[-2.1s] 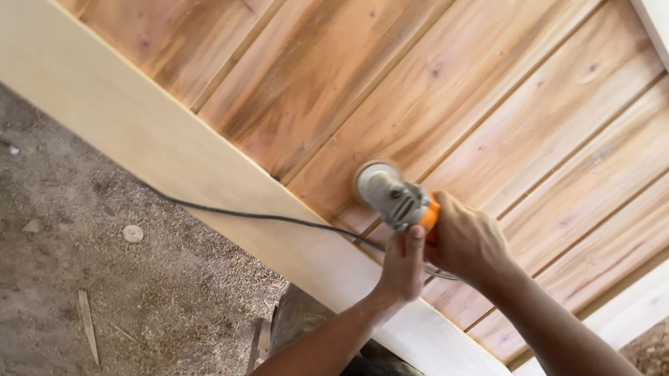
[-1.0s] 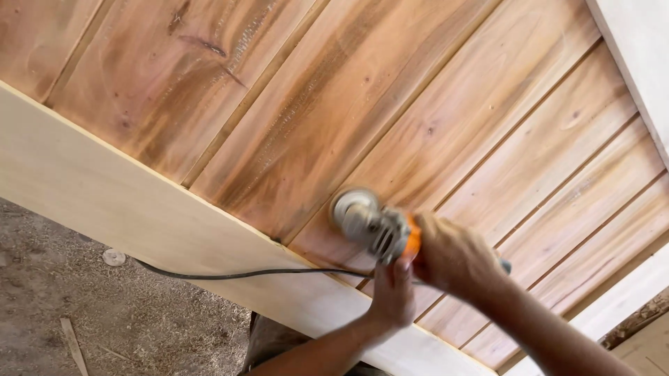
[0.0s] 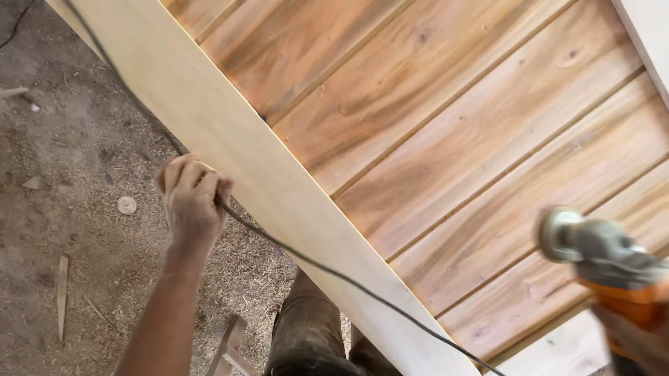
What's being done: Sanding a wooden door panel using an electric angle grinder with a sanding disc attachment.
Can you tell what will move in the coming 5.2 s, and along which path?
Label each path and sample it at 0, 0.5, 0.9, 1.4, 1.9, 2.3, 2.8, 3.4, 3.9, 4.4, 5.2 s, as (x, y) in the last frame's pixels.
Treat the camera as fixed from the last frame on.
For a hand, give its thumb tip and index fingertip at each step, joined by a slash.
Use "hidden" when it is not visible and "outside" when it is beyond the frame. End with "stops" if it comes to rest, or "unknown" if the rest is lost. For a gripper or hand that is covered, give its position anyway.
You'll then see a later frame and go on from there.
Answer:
orange and grey angle grinder: (622, 277) (350, 169) (321, 164) (360, 195) (391, 225) (354, 172) (386, 148) (556, 34) (612, 11) (567, 102) (464, 182)
black power cord: (261, 234) (237, 220) (227, 219) (236, 222) (248, 223) (248, 220) (257, 212) (317, 229) (336, 218) (310, 239) (285, 247)
left hand: (249, 178)/(235, 185) (275, 199)/(258, 196) (271, 190)/(259, 190) (272, 183)/(260, 184) (274, 182)/(262, 185) (276, 182)/(264, 183) (282, 177)/(271, 179) (284, 188)/(272, 187) (296, 189)/(283, 182) (281, 222)/(269, 188) (274, 218)/(261, 188)
right hand: (563, 293)/(588, 262) (342, 195)/(373, 169) (314, 189)/(340, 159) (352, 218)/(379, 190) (388, 248)/(410, 216) (349, 199)/(374, 175) (383, 173)/(405, 141) (531, 67)/(562, 33) (581, 43)/(615, 15) (539, 125)/(572, 101) (454, 206)/(477, 173)

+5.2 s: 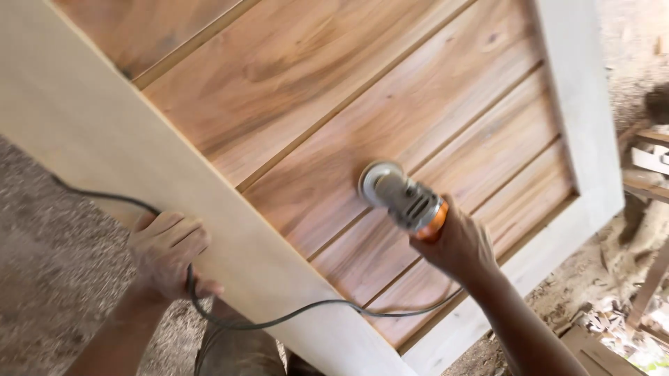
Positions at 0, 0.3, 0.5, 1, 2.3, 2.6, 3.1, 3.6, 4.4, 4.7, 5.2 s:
orange and grey angle grinder: (420, 211) (373, 214) (361, 229) (540, 49) (313, 173) (378, 168) (433, 246) (294, 199) (264, 201) (277, 224) (411, 153)
black power cord: (246, 328) (242, 323) (233, 328) (267, 319) (295, 278) (286, 271) (340, 236) (402, 274) stops
left hand: (227, 287)/(203, 241) (238, 276)/(210, 237) (240, 276)/(210, 238) (239, 277)/(209, 239) (235, 268)/(212, 230) (214, 241)/(194, 218) (264, 276)/(255, 234) (290, 260)/(296, 249) (247, 224)/(291, 210) (267, 250)/(307, 225) (419, 167)/(427, 159)
right hand: (412, 236)/(431, 202) (377, 235)/(397, 204) (366, 250)/(380, 211) (508, 79)/(534, 59) (304, 202)/(333, 172) (357, 200)/(394, 163) (418, 263)/(425, 241) (284, 232)/(319, 201) (259, 231)/(290, 199) (281, 247)/(306, 209) (408, 172)/(434, 151)

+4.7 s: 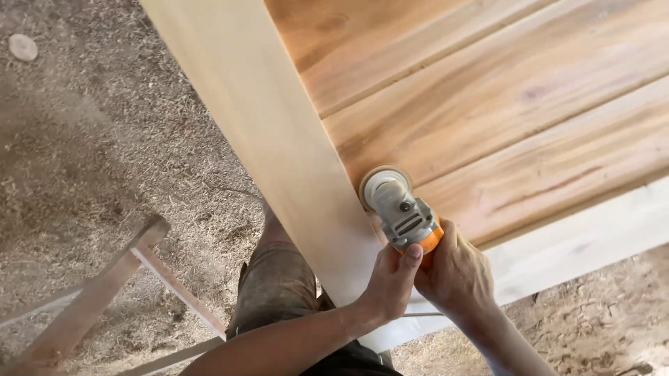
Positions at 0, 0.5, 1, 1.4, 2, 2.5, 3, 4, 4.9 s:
orange and grey angle grinder: (411, 227) (547, 212) (667, 200) outside outside (476, 208) (520, 243) (574, 204) (591, 212)
left hand: (416, 248)/(431, 237) (567, 229)/(555, 222) outside/(643, 218) outside outside/(661, 188) (485, 227)/(488, 226) (536, 267)/(536, 258) (601, 217)/(585, 219) (604, 226)/(566, 240)
right hand: (406, 248)/(437, 224) (535, 227)/(566, 218) (647, 213)/outside outside (642, 181)/outside (466, 234)/(499, 213) (514, 265)/(541, 240) (555, 221)/(582, 207) (552, 211)/(584, 197)

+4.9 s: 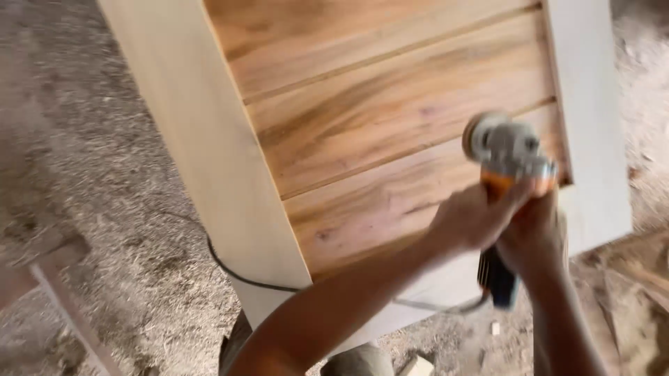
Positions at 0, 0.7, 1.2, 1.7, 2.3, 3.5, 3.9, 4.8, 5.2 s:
orange and grey angle grinder: (515, 175) (307, 247) (321, 273) (345, 299) (344, 300) (477, 280) (488, 230) (311, 290) (363, 279)
left hand: (521, 184)/(496, 209) (292, 261)/(320, 254) (307, 294)/(331, 283) (334, 326)/(355, 307) (342, 327)/(355, 316) (488, 296)/(463, 300) (495, 243)/(469, 255) (312, 316)/(333, 297) (358, 298)/(372, 279)
right hand: (479, 178)/(511, 163) (295, 276)/(327, 250) (311, 297)/(342, 272) (341, 314)/(368, 288) (344, 313)/(368, 291) (451, 294)/(482, 289) (464, 248)/(493, 245) (314, 316)/(342, 291) (365, 309)/(384, 281)

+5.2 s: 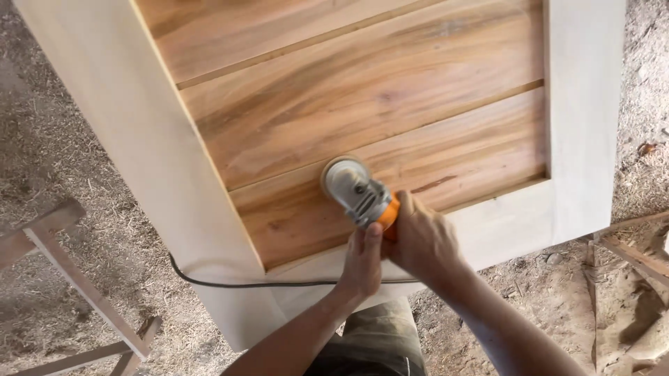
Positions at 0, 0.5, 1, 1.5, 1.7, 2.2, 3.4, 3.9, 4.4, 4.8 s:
orange and grey angle grinder: (374, 208) (514, 166) (441, 205) (347, 254) (398, 234) (538, 182) (368, 229) (423, 173) (502, 134) (367, 186)
left hand: (369, 226)/(383, 215) (521, 174)/(505, 194) (445, 217)/(437, 230) (348, 277)/(357, 256) (402, 254)/(409, 244) (545, 191)/(529, 209) (364, 249)/(382, 233) (423, 184)/(437, 185) (510, 144)/(501, 168) (363, 200)/(375, 199)
right hand: (377, 236)/(397, 206) (486, 191)/(517, 179) (420, 227)/(455, 214) (355, 281)/(371, 251) (396, 260)/(419, 235) (507, 207)/(533, 187) (368, 258)/(389, 219) (417, 200)/(446, 175) (477, 159)/(512, 144) (358, 223)/(382, 192)

